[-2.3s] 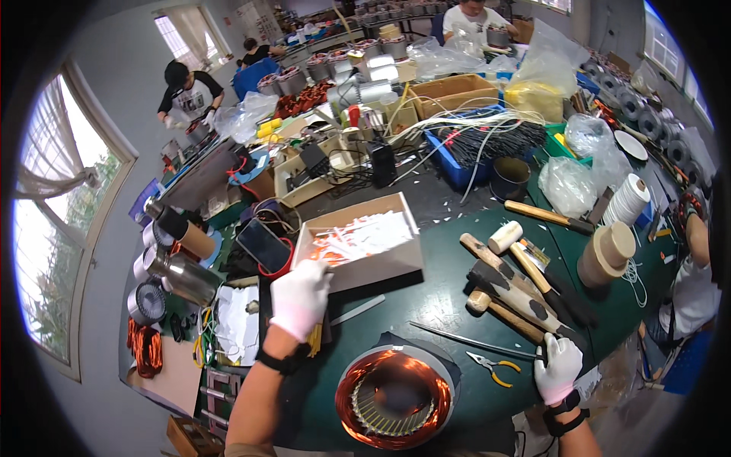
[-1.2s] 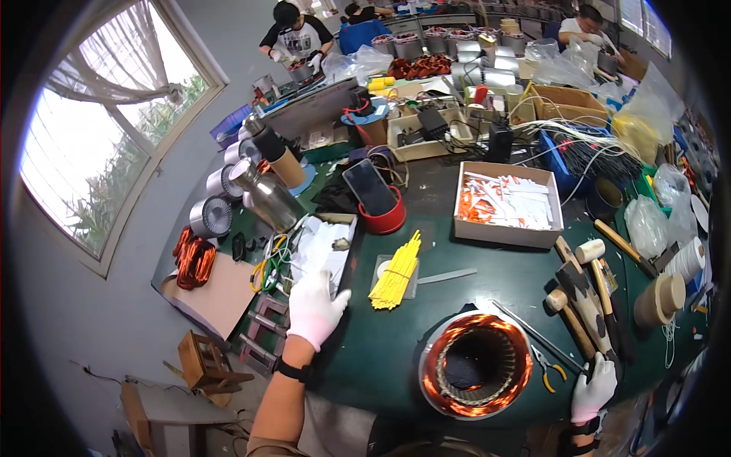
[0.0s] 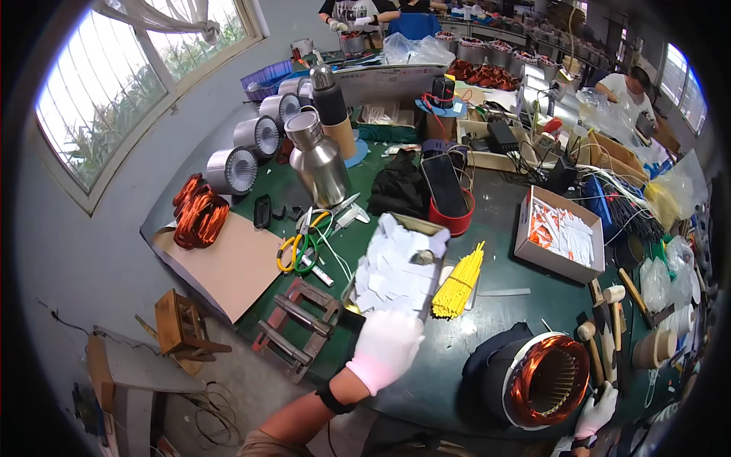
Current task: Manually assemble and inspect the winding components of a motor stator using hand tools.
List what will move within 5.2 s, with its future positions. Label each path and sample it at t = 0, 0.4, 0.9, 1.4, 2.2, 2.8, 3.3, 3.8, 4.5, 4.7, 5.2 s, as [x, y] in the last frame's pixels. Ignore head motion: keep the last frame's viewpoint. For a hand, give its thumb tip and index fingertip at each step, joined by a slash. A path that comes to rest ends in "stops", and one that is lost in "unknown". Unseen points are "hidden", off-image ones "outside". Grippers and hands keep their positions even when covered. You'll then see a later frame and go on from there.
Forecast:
metal tin of white paper pieces: [396, 268] [383, 251] stops
black cloth: [399, 186] [399, 186] [401, 187] [368, 125] [368, 163] stops
left hand: [423, 339]/[413, 336] [413, 272]/[410, 256] [388, 206]/[383, 197] [364, 133]/[350, 98] [374, 332]/[371, 317] [376, 307]/[368, 285] [349, 365]/[343, 341] [410, 449]/[407, 441] [391, 446]/[387, 442] [391, 449]/[386, 445] [367, 448]/[367, 439]
right hand: [597, 399]/[608, 382] [597, 398]/[608, 383] [596, 398]/[605, 385] [595, 402]/[606, 387] [597, 387]/[604, 379] [599, 382]/[605, 375] [600, 378]/[608, 368] [605, 373]/[618, 356] [624, 355]/[634, 342] [624, 359]/[633, 344] [608, 377]/[620, 360]

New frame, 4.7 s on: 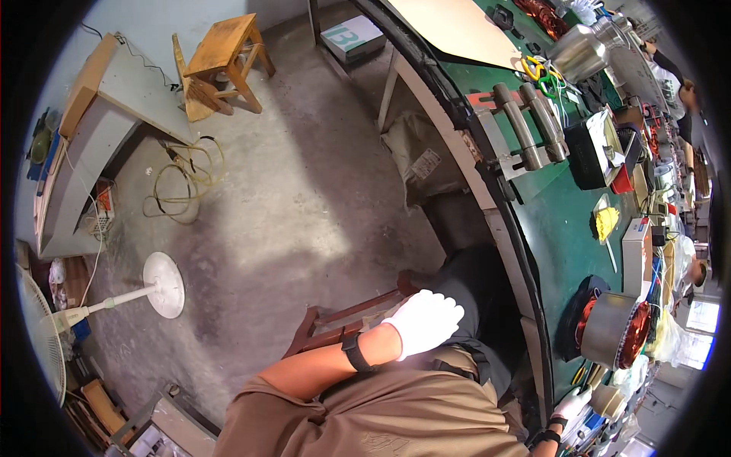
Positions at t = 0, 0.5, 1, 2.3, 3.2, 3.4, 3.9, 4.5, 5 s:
yellow-handled scissors: [532, 67] [532, 67] [532, 67] [532, 67] [532, 67] [532, 67] [532, 67] [560, 70] [531, 71]
green-handled scissors: [548, 82] [548, 82] [548, 82] [548, 82] [548, 82] [548, 82] [548, 82] [548, 82] [533, 89]
left hand: [453, 327]/[446, 319] [436, 313]/[439, 299] [545, 268]/[555, 260] [549, 246]/[554, 244] [577, 138]/[568, 125] [582, 133]/[590, 127] [616, 166]/[616, 165] [562, 71]/[561, 70] [528, 89]/[526, 73]
right hand: [580, 390]/[590, 386] [569, 392]/[584, 387] [564, 389]/[580, 386] [561, 385]/[577, 383] [551, 396]/[569, 391] [551, 397]/[568, 392] [546, 395]/[558, 394] [569, 391]/[573, 394] [575, 386]/[576, 391]

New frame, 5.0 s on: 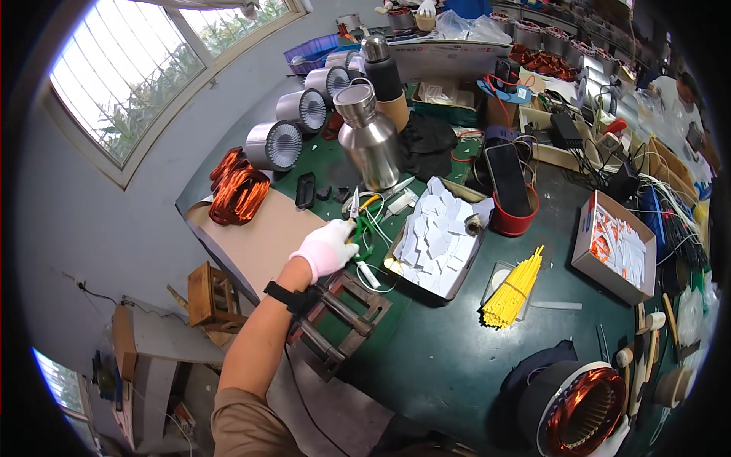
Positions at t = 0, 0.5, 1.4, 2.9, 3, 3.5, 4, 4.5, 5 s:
green-handled scissors: [363, 236] [377, 224] stops
left hand: [354, 248]/[351, 226] [392, 255]/[402, 247] [401, 296]/[414, 272] [424, 372]/[434, 360] [424, 371]/[434, 360] [427, 378]/[428, 367] [438, 378]/[434, 369] [468, 382]/[461, 383] [479, 386]/[474, 385]
right hand: [615, 416]/[625, 414] [610, 419]/[625, 412] [599, 433]/[617, 420] [598, 415]/[600, 417] [598, 415]/[601, 416] [590, 425]/[598, 420] [582, 430]/[586, 431] [577, 438]/[585, 435] [576, 443]/[585, 438]

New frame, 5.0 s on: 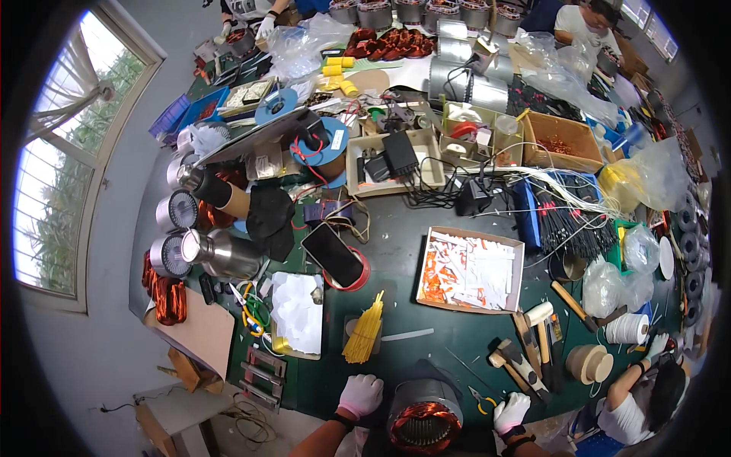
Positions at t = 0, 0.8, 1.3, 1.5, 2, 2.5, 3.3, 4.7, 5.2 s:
stainless steel bottle: [224, 252] [224, 252] [224, 252] [224, 252] [224, 252] [224, 252] [224, 252] [234, 230] [232, 235]
left hand: [381, 387]/[377, 387] [383, 386]/[380, 387] [391, 388]/[386, 388] [392, 387]/[388, 387] [320, 326]/[324, 318] [290, 231]/[277, 212] [281, 238]/[256, 208] [267, 253]/[249, 250] [225, 345]/[221, 342]
right hand: [502, 404]/[509, 399] [505, 403]/[513, 396] [513, 399]/[521, 391] [517, 398]/[524, 390] [518, 394]/[523, 390] [520, 394]/[523, 389] [522, 394]/[527, 389] [535, 362]/[544, 356] [538, 367]/[546, 361]

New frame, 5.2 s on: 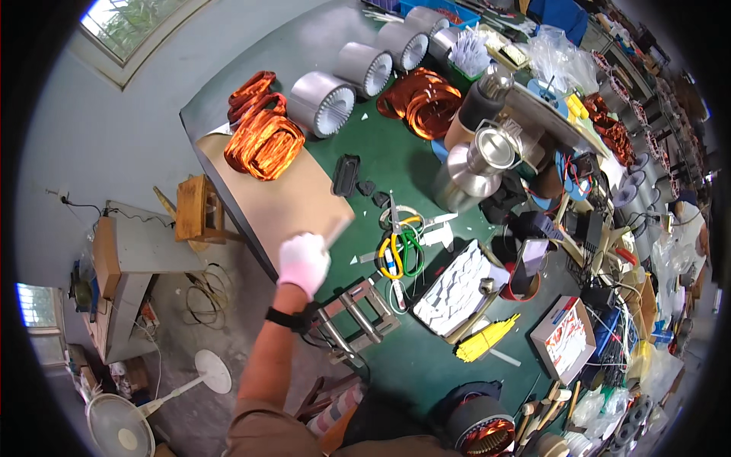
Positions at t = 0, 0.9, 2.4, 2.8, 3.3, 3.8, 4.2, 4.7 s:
left hand: [322, 252]/[317, 245] [318, 283]/[315, 273] [321, 362]/[325, 361] [316, 349]/[318, 350] [314, 352]/[308, 351] [320, 345]/[309, 346] [318, 344]/[308, 346] [330, 353]/[329, 352]
right hand: [518, 429]/[524, 428] [541, 421]/[546, 419] [532, 439]/[541, 429] outside/[493, 455] [460, 397]/[474, 389] [473, 410]/[491, 407] [480, 410]/[494, 405] [470, 392]/[483, 383]

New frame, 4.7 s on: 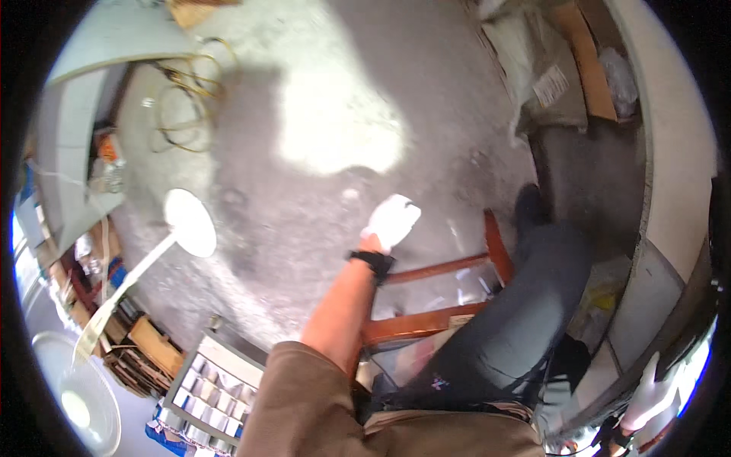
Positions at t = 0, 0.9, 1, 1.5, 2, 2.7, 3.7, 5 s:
left hand: [416, 212]/[408, 206] [595, 303]/[595, 289] [622, 354]/[627, 341] [668, 336]/[675, 327] unknown
right hand: [663, 361]/[680, 354] [616, 386]/[619, 385] [606, 403]/[606, 402] [595, 405]/[599, 407] [590, 398]/[595, 401] [585, 403]/[591, 402] stops

